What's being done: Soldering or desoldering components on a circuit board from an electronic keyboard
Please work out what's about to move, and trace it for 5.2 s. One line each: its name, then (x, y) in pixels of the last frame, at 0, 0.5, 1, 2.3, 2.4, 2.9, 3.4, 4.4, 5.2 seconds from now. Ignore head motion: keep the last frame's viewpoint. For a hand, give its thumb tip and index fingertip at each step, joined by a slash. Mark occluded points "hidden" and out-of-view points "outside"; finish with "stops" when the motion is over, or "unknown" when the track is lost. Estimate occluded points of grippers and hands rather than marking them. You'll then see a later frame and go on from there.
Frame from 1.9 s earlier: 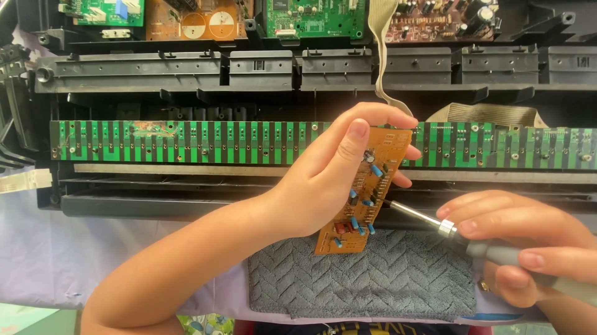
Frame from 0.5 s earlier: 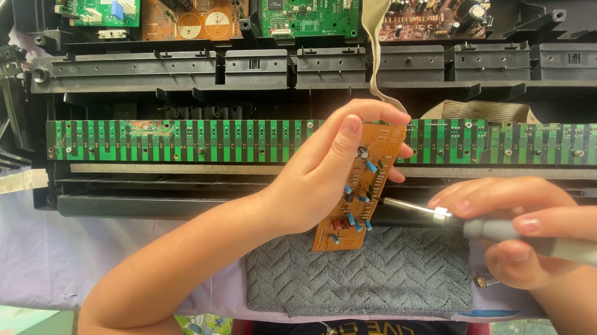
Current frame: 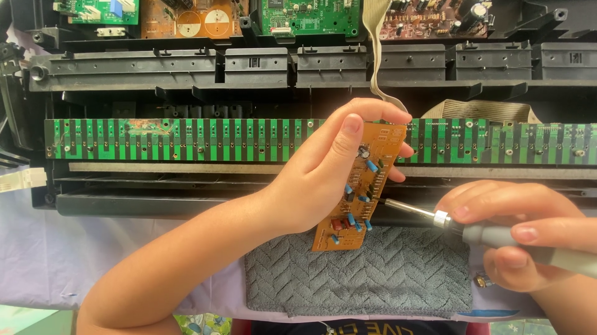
soldering iron with grey and white handle: (491, 234) (486, 235) (486, 235) (484, 234) (488, 231) (485, 235) (491, 239) (477, 248) (473, 251)
right hand: (502, 253)/(463, 215) (501, 258)/(460, 214) (506, 254)/(502, 228) (504, 250)/(504, 232) (507, 247)/(499, 229) (503, 252)/(496, 232) (506, 255)/(461, 219) (494, 266)/(491, 255) (493, 268)/(491, 250)

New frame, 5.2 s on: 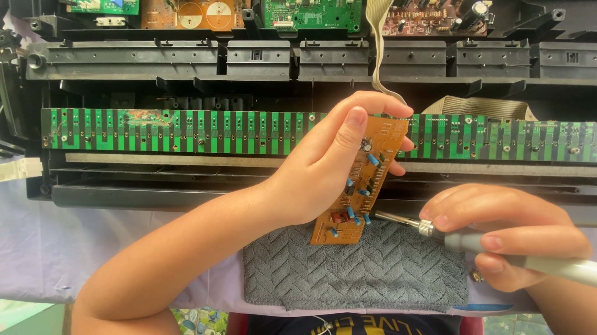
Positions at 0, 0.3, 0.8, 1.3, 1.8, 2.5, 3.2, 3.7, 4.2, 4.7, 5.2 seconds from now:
soldering iron with grey and white handle: (472, 243) (475, 243) (469, 242) (483, 237) (476, 235) (463, 234) (464, 235) (473, 232) (467, 229) (470, 234) (451, 261)
right hand: (491, 260)/(489, 242) (494, 258)/(493, 243) (487, 260)/(478, 241) (502, 248)/(505, 231) (496, 248)/(487, 233) (477, 248)/(474, 236) (477, 252)/(474, 237) (493, 248)/(486, 234) (481, 245)/(475, 229) (484, 249)/(480, 232) (457, 278)/(456, 266)

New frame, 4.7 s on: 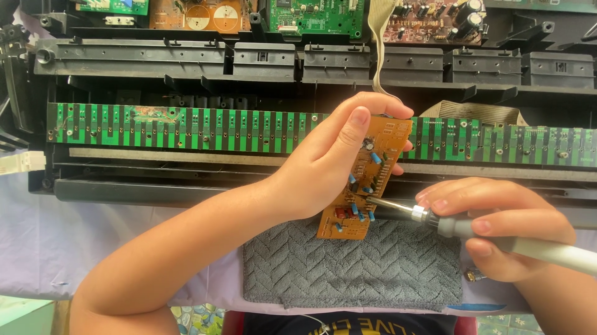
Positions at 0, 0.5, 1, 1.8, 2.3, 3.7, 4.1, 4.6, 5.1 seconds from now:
soldering iron with grey and white handle: (465, 230) (447, 255) (453, 256) (483, 233) (485, 220) (479, 220) (479, 223) (469, 243) (470, 242)
right hand: (479, 244)/(475, 228) (453, 272)/(452, 260) (456, 271)/(453, 261) (507, 256)/(509, 231) (509, 235)/(512, 212) (493, 234)/(499, 220) (496, 246)/(503, 229) (486, 266)/(488, 246) (490, 267)/(493, 249)

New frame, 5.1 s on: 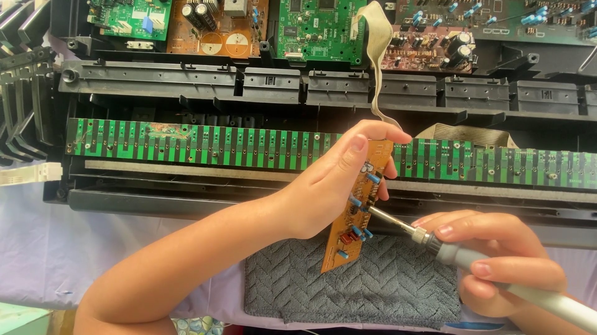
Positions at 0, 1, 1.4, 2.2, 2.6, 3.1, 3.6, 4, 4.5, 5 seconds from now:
soldering iron with grey and white handle: (463, 260) (463, 248) (465, 244) (471, 239) (478, 237) (470, 238) (472, 239) (471, 237) (470, 248) (469, 242)
right hand: (482, 284)/(485, 266) (477, 265)/(475, 250) (483, 265)/(479, 248) (489, 259)/(488, 241) (501, 258)/(497, 239) (487, 259)/(487, 241) (489, 262)/(491, 245) (485, 258)/(488, 244) (487, 269)/(486, 258) (486, 261)/(485, 253)

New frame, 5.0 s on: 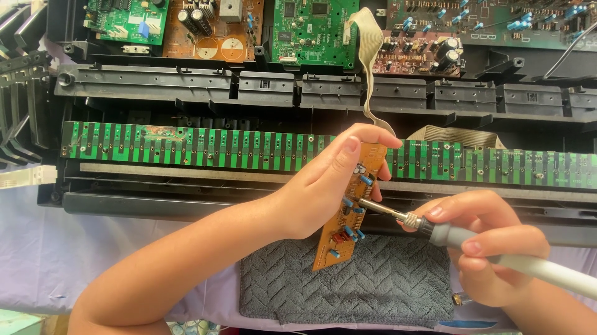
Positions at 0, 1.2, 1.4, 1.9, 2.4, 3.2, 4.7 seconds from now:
soldering iron with grey and white handle: (457, 238) (502, 199) (493, 201) (495, 201) (502, 206) (474, 226) (439, 253)
left hand: (356, 140)/(398, 150) (358, 139)/(399, 150) (357, 142)/(400, 154) (368, 160)/(415, 165) (366, 158)/(412, 164) (360, 146)/(401, 156) (357, 143)/(402, 152)
right hand: (473, 256)/(472, 248) (537, 208)/(526, 202) (518, 213)/(512, 205) (520, 213)/(515, 200) (532, 219)/(523, 204) (487, 245)/(487, 233) (459, 273)/(443, 258)

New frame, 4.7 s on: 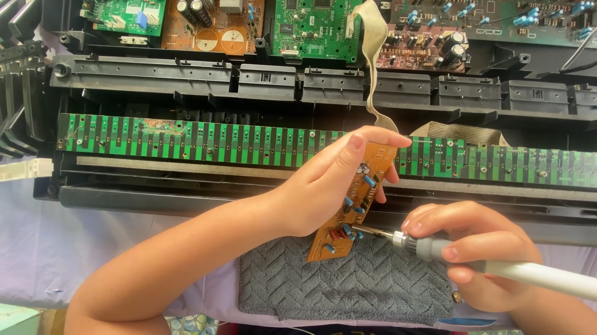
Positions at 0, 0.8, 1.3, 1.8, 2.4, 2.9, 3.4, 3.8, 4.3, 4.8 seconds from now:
soldering iron with grey and white handle: (442, 251) (444, 273) (445, 287) (446, 286) (448, 284) (445, 285) (447, 281) (447, 284) (436, 282) (435, 283)
left hand: (361, 138)/(406, 148) (355, 133)/(396, 137) (353, 135)/(393, 138) (354, 137)/(394, 139) (353, 136)/(394, 140) (354, 136)/(394, 140) (353, 137)/(394, 141) (356, 139)/(395, 143) (363, 143)/(404, 149) (360, 140)/(401, 142)
right hand: (462, 271)/(446, 256) (464, 304)/(446, 284) (464, 315)/(449, 303) (466, 315)/(452, 299) (468, 316)/(455, 297) (466, 315)/(451, 295) (465, 308)/(449, 289) (466, 312)/(453, 293) (447, 303)/(439, 289) (448, 306)/(438, 290)

